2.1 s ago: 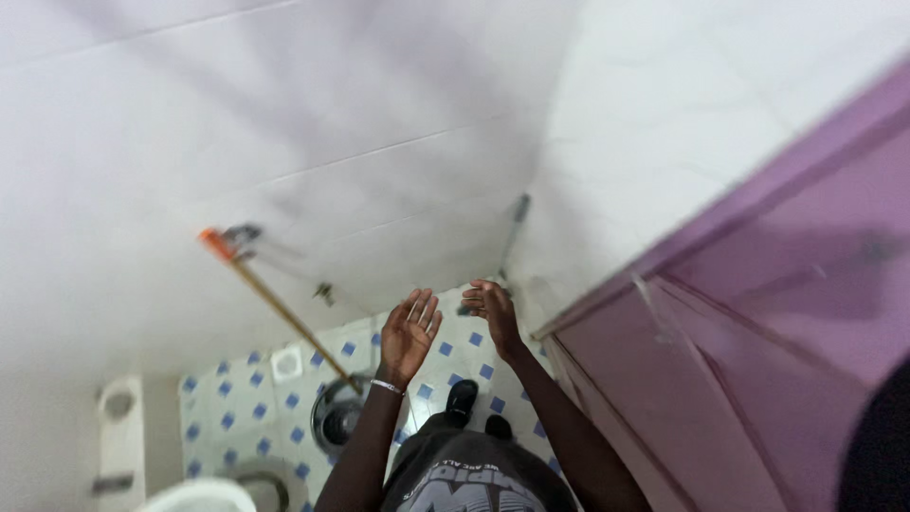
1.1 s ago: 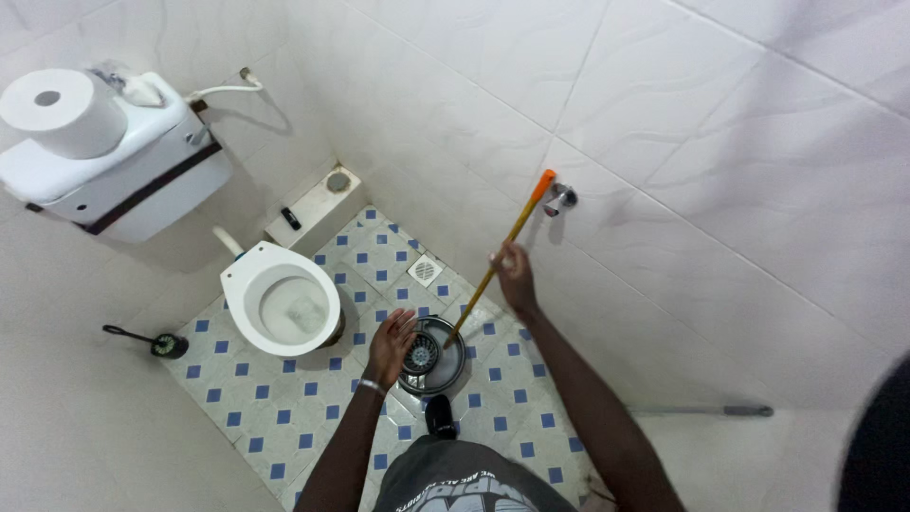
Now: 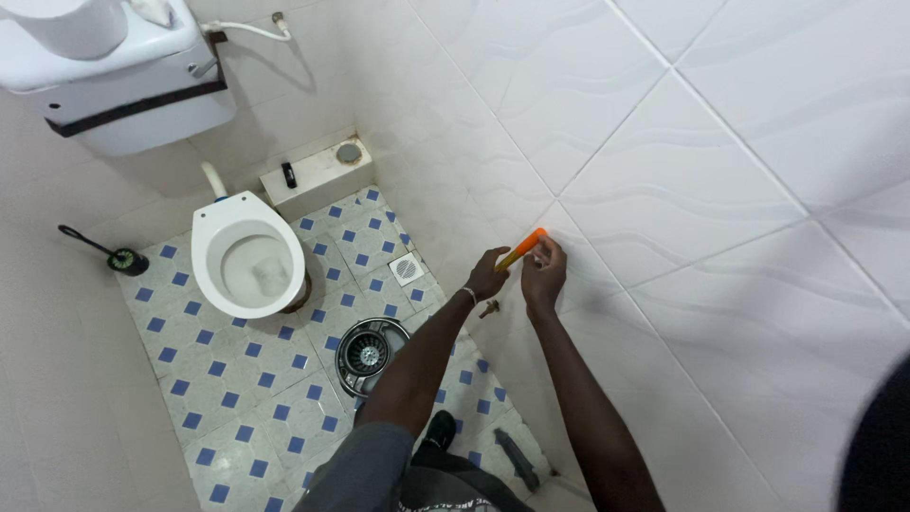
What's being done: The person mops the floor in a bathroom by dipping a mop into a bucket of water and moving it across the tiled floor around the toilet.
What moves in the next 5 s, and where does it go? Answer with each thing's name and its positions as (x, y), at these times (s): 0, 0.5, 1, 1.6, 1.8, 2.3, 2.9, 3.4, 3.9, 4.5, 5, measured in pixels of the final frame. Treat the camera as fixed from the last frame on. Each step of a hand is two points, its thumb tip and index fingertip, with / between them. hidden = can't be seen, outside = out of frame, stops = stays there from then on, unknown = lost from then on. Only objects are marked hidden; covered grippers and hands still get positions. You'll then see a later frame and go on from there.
string mop with yellow wooden handle and orange cap: (491, 273) (472, 301) outside outside outside outside outside outside outside outside outside
left hand: (509, 271)/(509, 245) (506, 281)/(501, 260) (469, 370)/(463, 371) (437, 422)/(428, 419) (432, 426)/(420, 445) (408, 436)/(394, 440) (416, 437)/(408, 437) (422, 461)/(423, 463) (421, 451)/(409, 446) (403, 424)/(400, 412) (382, 407)/(384, 413)
right hand: (530, 256)/(542, 237) (521, 268)/(532, 249) (455, 357)/(463, 365) (387, 454)/(413, 479) (365, 507)/outside (314, 497)/(348, 511) (372, 452)/(381, 485) outside outside (333, 448)/(361, 471) (227, 468)/(283, 491)

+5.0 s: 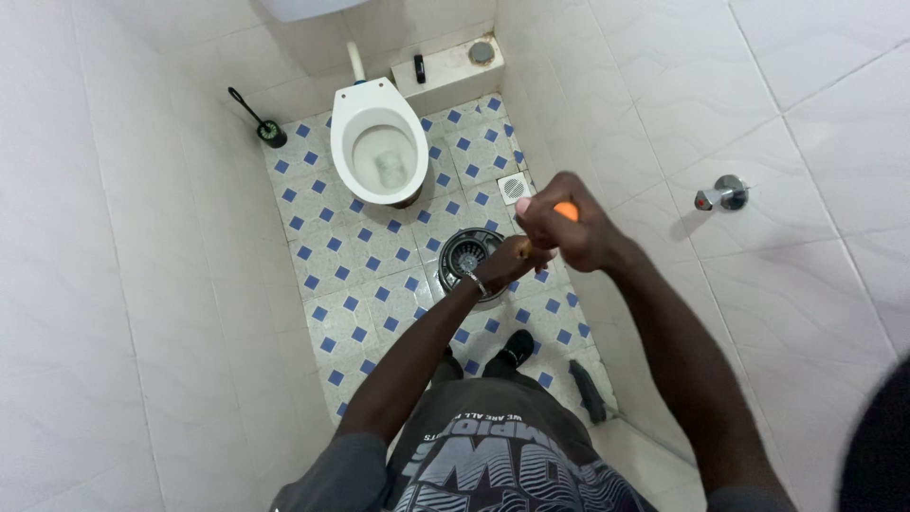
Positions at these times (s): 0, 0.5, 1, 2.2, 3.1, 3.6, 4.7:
string mop with yellow wooden handle and orange cap: (522, 253) (548, 223) (553, 208) (489, 234) (518, 267) (490, 226) (474, 208)
left hand: (552, 254)/(543, 264) (575, 220)/(548, 245) (578, 206)/(557, 230) (512, 231)/(510, 233) (544, 252)/(529, 278) (513, 224)/(500, 240) (493, 204)/(487, 225)
right hand: (526, 207)/(561, 241) (642, 41)/(639, 128) outside/(765, 40) (520, 159)/(512, 201) (582, 257)/(590, 293) (514, 147)/(525, 195) (468, 118)/(472, 164)

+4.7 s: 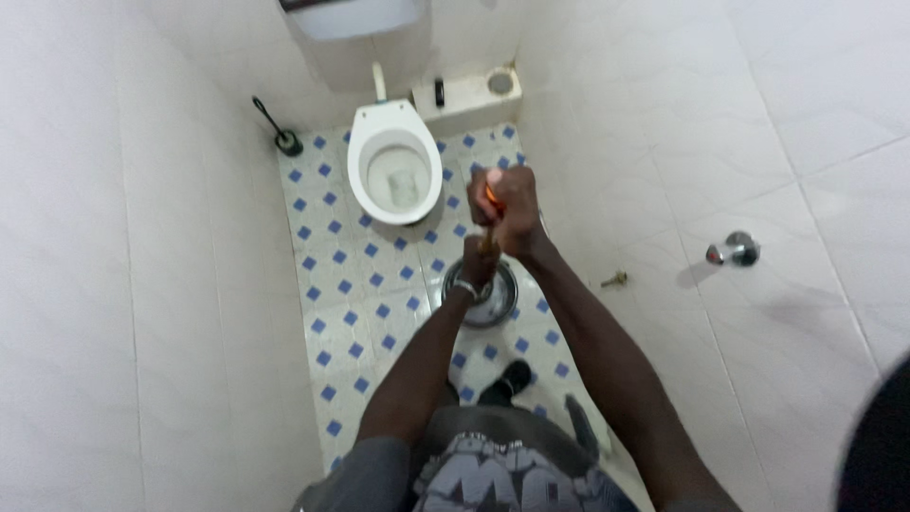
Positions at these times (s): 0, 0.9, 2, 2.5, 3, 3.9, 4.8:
string mop with yellow wooden handle and orange cap: (488, 247) (504, 232) (513, 258) (489, 280) (500, 263) (484, 265) (479, 281)
left hand: (502, 238)/(494, 258) (526, 234)/(515, 243) (536, 249)/(521, 264) (512, 268)/(507, 267) (524, 264)/(521, 266) (507, 250)/(504, 250) (490, 251)/(485, 251)
right hand: (500, 174)/(498, 216) (552, 168)/(532, 205) (557, 214)/(541, 241) (512, 268)/(506, 294) (534, 239)/(538, 266) (514, 225)/(507, 257) (486, 256)/(493, 285)

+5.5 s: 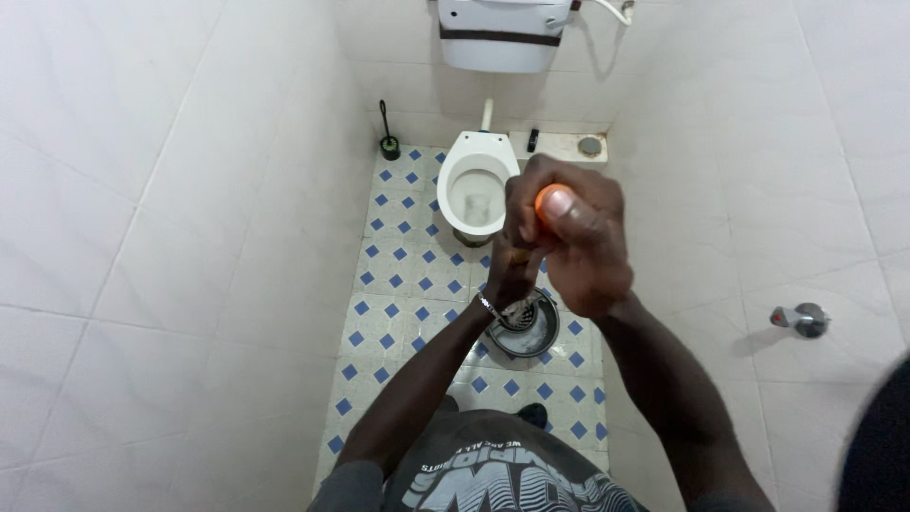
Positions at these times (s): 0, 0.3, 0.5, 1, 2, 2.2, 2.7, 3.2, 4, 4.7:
string mop with yellow wooden handle and orange cap: (519, 257) (442, 217) (386, 196) (349, 191) (371, 109) (361, 89) (339, 47) (353, 45) (368, 100) (350, 103)
left hand: (549, 245)/(548, 234) (496, 215)/(483, 236) (450, 200)/(444, 218) (395, 190)/(392, 211) (409, 144)/(398, 155) (398, 123)/(385, 137) (383, 101)/(363, 105) (383, 90)/(374, 93) (394, 147)/(385, 146) (366, 132)/(371, 132)
right hand: (563, 207)/(537, 230) (430, 111)/(419, 152) (351, 76)/(351, 125) (342, 149)/(349, 186) (364, 50)/(386, 93) (343, 36)/(363, 71) outside/(310, 7) (306, 1)/(316, 32) (329, 68)/(336, 73) (317, 102)/(324, 104)

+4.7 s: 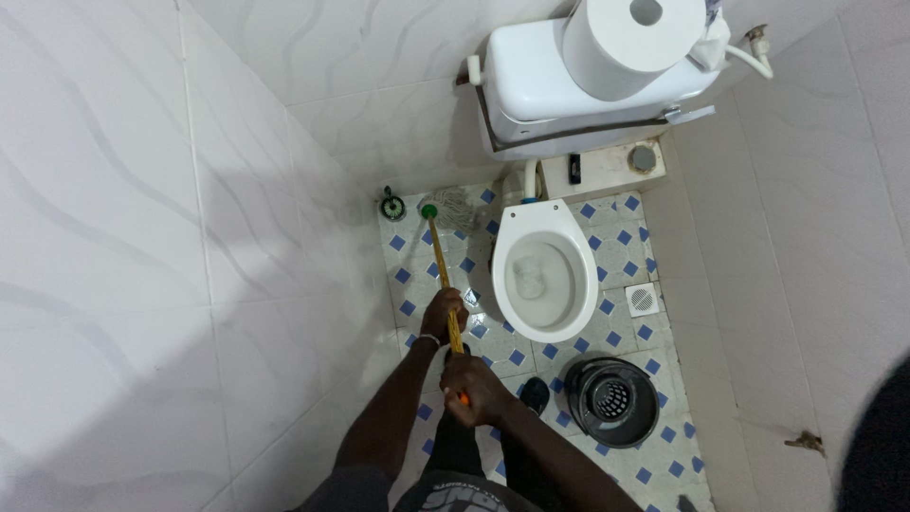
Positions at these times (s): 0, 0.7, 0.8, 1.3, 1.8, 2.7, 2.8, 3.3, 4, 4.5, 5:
string mop with yellow wooden handle and orange cap: (448, 299) (476, 306) (476, 307) (444, 311) (441, 341) (472, 359) (461, 361) (464, 317) (453, 266) (422, 298) (470, 333)
left hand: (457, 298)/(461, 291) (488, 308)/(487, 307) (487, 312)/(484, 312) (451, 317)/(447, 322) (452, 348)/(448, 353) (484, 365)/(475, 362) (474, 359)/(471, 361) (477, 319)/(472, 322) (474, 268)/(470, 260) (445, 286)/(438, 282) (487, 317)/(483, 319)
right hand: (450, 399)/(462, 400) (450, 399)/(459, 399) (447, 402)/(459, 402) (427, 416)/(437, 418) (428, 461)/(437, 463) (461, 454)/(479, 464) (455, 464)/(474, 469) (458, 427)/(471, 426) (474, 292)/(483, 308) (436, 330)/(450, 344) (458, 404)/(474, 414)

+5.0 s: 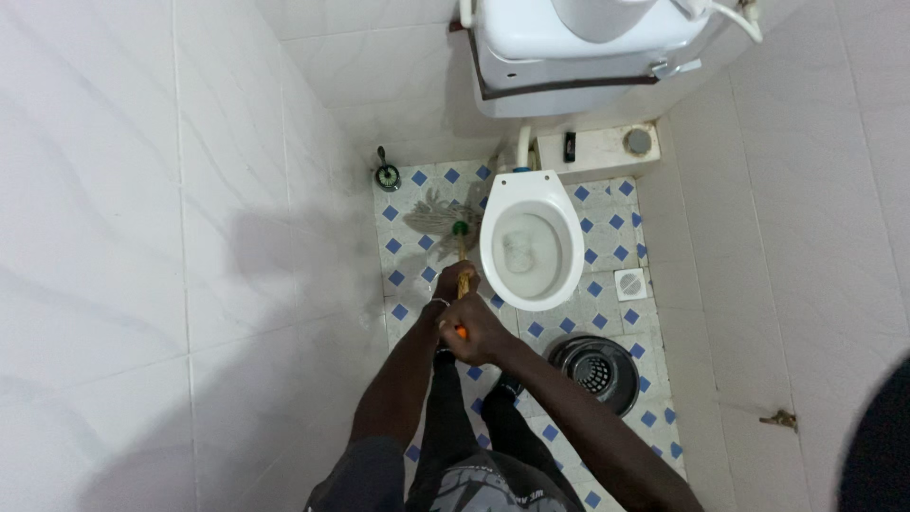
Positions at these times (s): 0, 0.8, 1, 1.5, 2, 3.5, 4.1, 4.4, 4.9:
string mop with yellow wooden handle and orange cap: (462, 279) (428, 298) (442, 293) (491, 284) (436, 299) (446, 238) (450, 285) (431, 263) (450, 222)
left hand: (480, 275)/(476, 278) (442, 290)/(440, 291) (456, 284)/(453, 281) (507, 291)/(500, 288) (452, 307)/(444, 304) (461, 250)/(457, 248) (464, 303)/(460, 297) (455, 273)/(450, 267) (478, 225)/(473, 217)
right hand: (449, 330)/(466, 339) (448, 366)/(462, 365) (459, 358)/(476, 357) (476, 352)/(496, 357) (458, 365)/(470, 374) (453, 327)/(467, 325) (432, 373)/(445, 378) (399, 322)/(407, 330) (453, 221)/(459, 239)

